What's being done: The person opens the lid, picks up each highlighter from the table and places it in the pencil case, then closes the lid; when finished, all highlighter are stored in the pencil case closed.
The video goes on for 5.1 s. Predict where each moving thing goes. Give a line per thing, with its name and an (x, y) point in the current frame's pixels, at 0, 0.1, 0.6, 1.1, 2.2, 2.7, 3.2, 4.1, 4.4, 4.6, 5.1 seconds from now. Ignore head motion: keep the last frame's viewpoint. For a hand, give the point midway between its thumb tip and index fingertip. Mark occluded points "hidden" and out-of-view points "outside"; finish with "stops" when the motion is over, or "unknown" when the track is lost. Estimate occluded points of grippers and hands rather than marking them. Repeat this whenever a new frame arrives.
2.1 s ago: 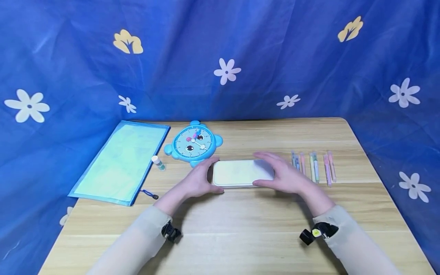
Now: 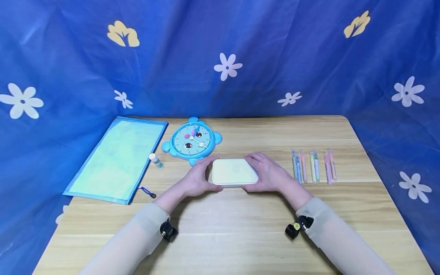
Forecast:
right hand: (232, 173) (232, 172) (233, 173) (232, 174) (233, 174) (233, 174) (236, 172) (243, 165) (245, 163) (246, 160) (246, 150)

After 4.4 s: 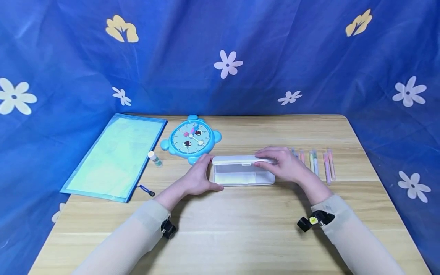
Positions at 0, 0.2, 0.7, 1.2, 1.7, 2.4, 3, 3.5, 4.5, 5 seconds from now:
white plastic pencil case: (243, 172) (243, 172) (243, 168) (244, 164) (244, 163) stops
left hand: (208, 175) (208, 175) (208, 174) (208, 175) (208, 175) (209, 175) (210, 174) (208, 171) (209, 165) (209, 165)
right hand: (245, 162) (246, 158) (245, 149) (244, 139) (244, 134) (243, 133) (243, 133) (243, 134) (244, 132) (256, 135)

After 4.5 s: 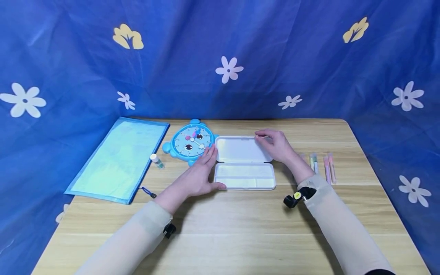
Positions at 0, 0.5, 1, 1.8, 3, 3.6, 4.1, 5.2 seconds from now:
gray highlighter: (294, 175) (294, 175) (294, 175) (295, 169) (289, 166) (293, 157) (287, 152) (245, 164)
right hand: (244, 136) (256, 138) (272, 147) (282, 161) (276, 164) (280, 155) (275, 151) (233, 165)

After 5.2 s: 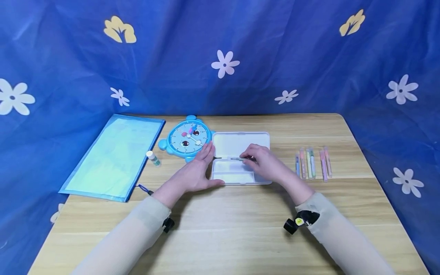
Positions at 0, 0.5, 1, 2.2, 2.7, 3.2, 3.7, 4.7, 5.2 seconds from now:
gray highlighter: (242, 160) (237, 168) (238, 170) (242, 171) stops
blue highlighter: (298, 168) (298, 168) (298, 168) (298, 168) (298, 168) (300, 170) (296, 171) (293, 161) (286, 154)
right hand: (230, 160) (225, 168) (225, 169) (255, 154) (278, 152) (286, 164) (281, 166) (280, 161) (272, 154)

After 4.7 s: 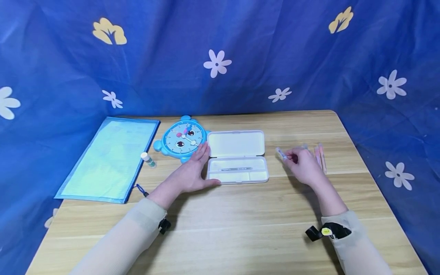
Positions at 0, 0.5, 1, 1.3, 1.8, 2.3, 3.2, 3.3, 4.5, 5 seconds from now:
blue highlighter: (285, 159) (278, 152) (265, 149) (253, 152) (234, 159) (227, 166) stops
right hand: (274, 158) (266, 152) (253, 149) (240, 153) (220, 160) (216, 167) (220, 165) (221, 164) (286, 157) (286, 159)

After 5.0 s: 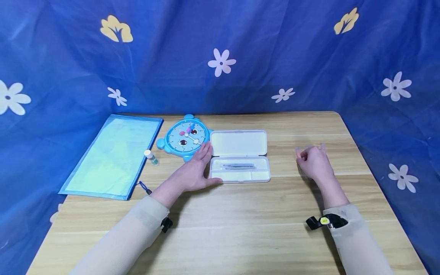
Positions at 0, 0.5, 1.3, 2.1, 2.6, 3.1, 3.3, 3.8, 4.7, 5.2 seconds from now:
coral pink highlighter: (299, 159) (298, 150) (256, 149) (230, 162) (230, 162) (235, 162) stops
right hand: (289, 159) (287, 151) (245, 150) (220, 162) (219, 163) (222, 161) (229, 159) (255, 153) (296, 158) (295, 159)

